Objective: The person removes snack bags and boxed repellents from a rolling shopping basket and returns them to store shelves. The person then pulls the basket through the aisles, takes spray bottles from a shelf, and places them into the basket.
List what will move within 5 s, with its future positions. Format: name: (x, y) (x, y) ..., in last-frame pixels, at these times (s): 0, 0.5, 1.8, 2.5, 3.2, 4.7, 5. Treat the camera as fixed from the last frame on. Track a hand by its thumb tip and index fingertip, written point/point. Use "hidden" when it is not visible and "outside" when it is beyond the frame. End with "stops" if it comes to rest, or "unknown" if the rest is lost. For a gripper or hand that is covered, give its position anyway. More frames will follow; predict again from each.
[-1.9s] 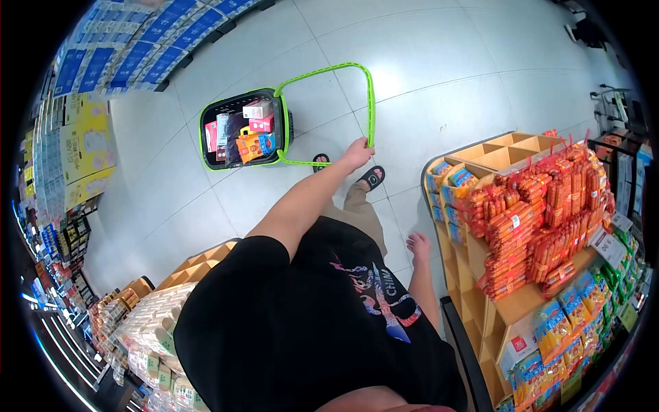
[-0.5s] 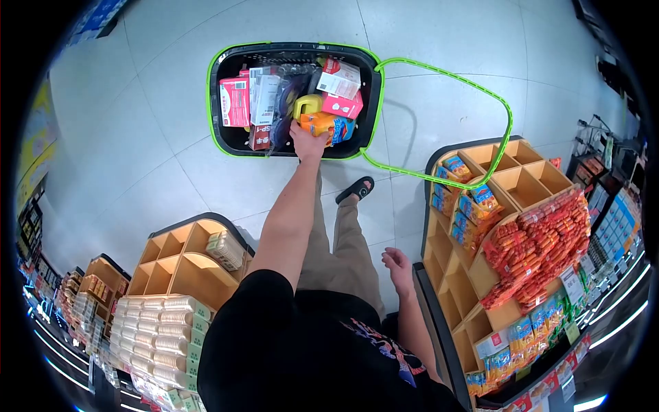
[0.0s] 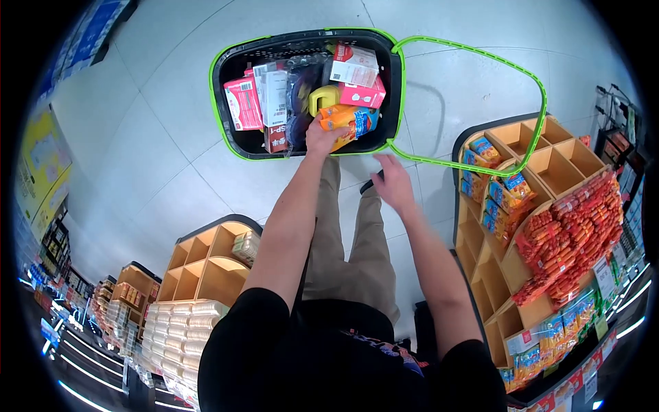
orange and blue snack bags: (347, 122) (356, 129) (499, 376) (514, 385) (532, 355) (534, 345) (534, 345)
left hand: (348, 129)/(331, 115) (347, 134)/(344, 125) (490, 361)/(507, 349) (520, 370)/(527, 373) (533, 345)/(539, 344) (471, 293)/(471, 284) (450, 268)/(448, 258)
right hand: (377, 177)/(378, 157) (360, 138)/(350, 109) (490, 364)/(498, 351) (515, 374)/(515, 372) (528, 342)/(524, 344) (509, 334)/(507, 334) (516, 323)/(514, 322)

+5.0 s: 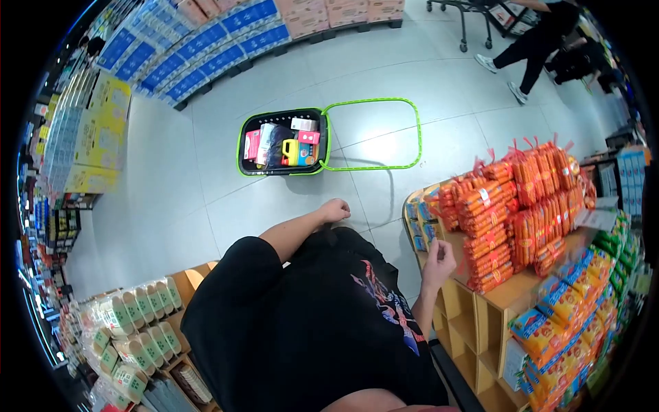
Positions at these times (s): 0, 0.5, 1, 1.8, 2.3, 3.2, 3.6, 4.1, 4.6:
black rolling shopping basket with green handle: (283, 142) (283, 142) (284, 145) (281, 145) (273, 143) (268, 142) (262, 143) (258, 140) (251, 142)
left hand: (347, 216)/(347, 212) (277, 187)/(278, 190) (305, 198)/(307, 201) (328, 162)/(328, 165) (335, 146)/(334, 150) (359, 143)/(357, 145) (365, 142)/(359, 141) (364, 140)/(358, 145) (347, 128)/(343, 133)
right hand: (436, 241)/(435, 245) (355, 176)/(358, 172) (402, 141)/(411, 140) (404, 129)/(406, 135) (385, 123)/(388, 131) (374, 134)/(379, 142) (363, 137)/(366, 147) (361, 108)/(369, 106) (346, 102)/(345, 102)

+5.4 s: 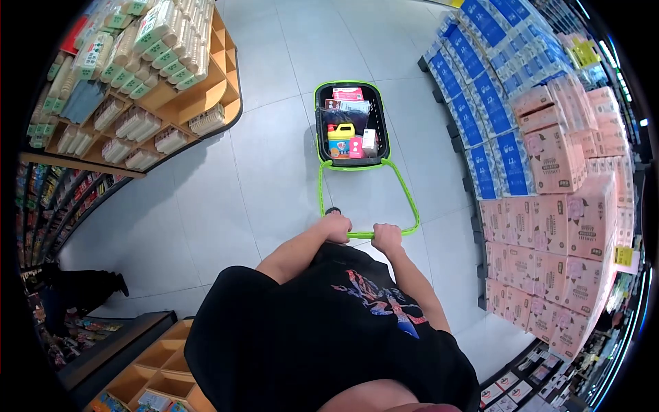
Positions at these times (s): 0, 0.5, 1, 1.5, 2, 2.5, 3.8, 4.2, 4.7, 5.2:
black rolling shopping basket with green handle: (351, 125) (348, 103) (355, 74) (354, 55) (337, 31) (319, 9) outside outside outside outside
left hand: (344, 238)/(343, 233) (343, 218)/(342, 216) (361, 183)/(356, 181) (365, 144)/(360, 143) (353, 103)/(350, 105) (319, 56)/(319, 57) outside outside outside outside
right hand: (378, 235)/(379, 233) (372, 219)/(376, 217) (387, 176)/(389, 176) (390, 144)/(391, 142) (380, 98)/(381, 99) (345, 57)/(348, 58) outside outside outside outside

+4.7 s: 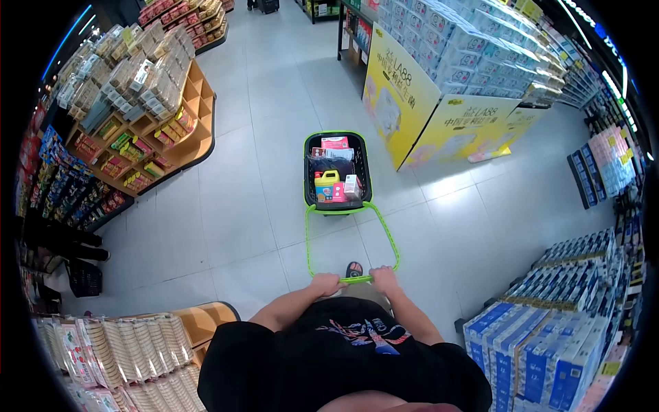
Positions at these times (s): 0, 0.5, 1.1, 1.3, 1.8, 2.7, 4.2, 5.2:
black rolling shopping basket with green handle: (337, 172) (335, 119) (323, 75) (323, 66) (320, 46) (309, 32) (314, 39) (314, 39)
red and white mosquito repellent box: (352, 186) (352, 186) (352, 186) (352, 186) (352, 186) (352, 186) (324, 39) (317, 31)
pink mosquito repellent box: (339, 192) (339, 192) (339, 192) (339, 192) (339, 192) (339, 192) (318, 42) (316, 36)
left hand: (348, 289)/(335, 288) (361, 207)/(348, 211) (343, 127)/(336, 131) (339, 113)/(332, 117) (326, 82)/(321, 83) (314, 62)/(312, 66) (324, 42)/(317, 42) (313, 33)/(309, 35)
right hand: (374, 279)/(374, 278) (388, 198)/(386, 198) (371, 120)/(368, 120) (364, 106)/(364, 107) (354, 73)/(353, 74) (335, 54)/(337, 56) (351, 47)/(352, 47) (331, 31)/(333, 35)

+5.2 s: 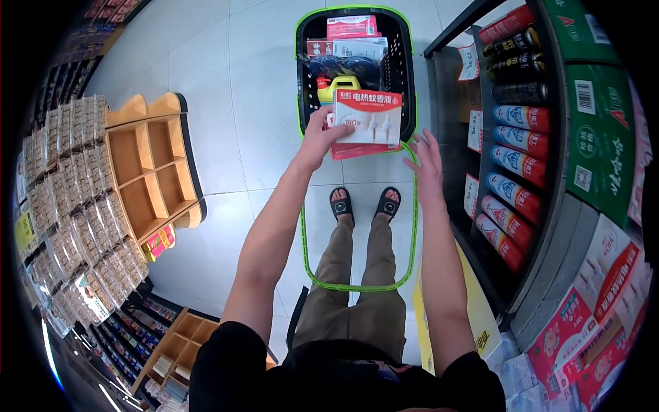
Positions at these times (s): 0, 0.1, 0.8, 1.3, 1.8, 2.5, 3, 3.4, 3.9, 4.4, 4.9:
red and white mosquito repellent box: (368, 117) (366, 142) (383, 250) (393, 283) (617, 327) hidden hidden hidden hidden hidden hidden
pink mosquito repellent box: (360, 147) (354, 172) (361, 265) (355, 273) (366, 254) (357, 253) (421, 291) (493, 327) outside hidden (603, 372)
left hand: (351, 129)/(338, 109) (335, 160)/(333, 130) (311, 348)/(335, 287) (349, 332)/(368, 303) (334, 329)/(348, 303) (317, 316)/(327, 288) (413, 367)/(437, 334) (464, 411)/(498, 373) (439, 376)/(455, 349) (385, 338)/(395, 315) (369, 322)/(376, 301)
right hand: (422, 145)/(426, 132) (413, 170)/(415, 142) (373, 374)/(412, 334) (404, 411)/(429, 385) unknown

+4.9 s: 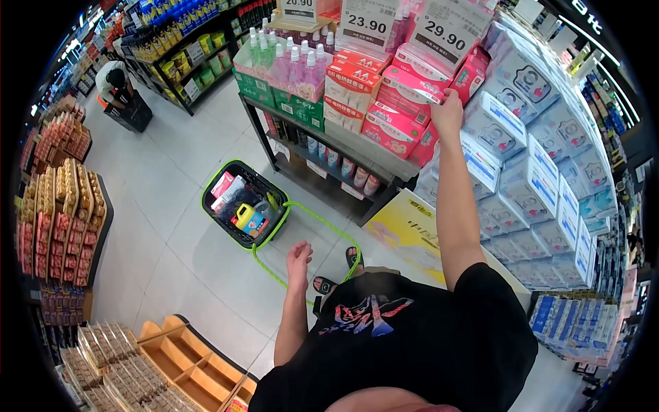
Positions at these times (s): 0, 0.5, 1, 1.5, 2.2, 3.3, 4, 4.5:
black rolling shopping basket with green handle: (244, 204) (244, 204) (244, 204) (248, 203) (241, 205) (231, 195) (213, 181) (201, 177)
pink mosquito repellent box: (412, 91) (395, 104) stops
left hand: (308, 247)/(307, 242) (306, 256)/(306, 254) (333, 284)/(329, 286) (343, 290)/(338, 289) (331, 290)/(325, 292) (286, 274)/(282, 275) (238, 257)/(235, 253) (185, 262)/(186, 257)
right hand: (436, 104)/(446, 93) (349, 203)/(346, 195) (370, 258)/(367, 248) (365, 260)/(361, 251) (355, 259)/(352, 251) (315, 243)/(314, 241) (268, 234)/(267, 232) (218, 249)/(220, 245)

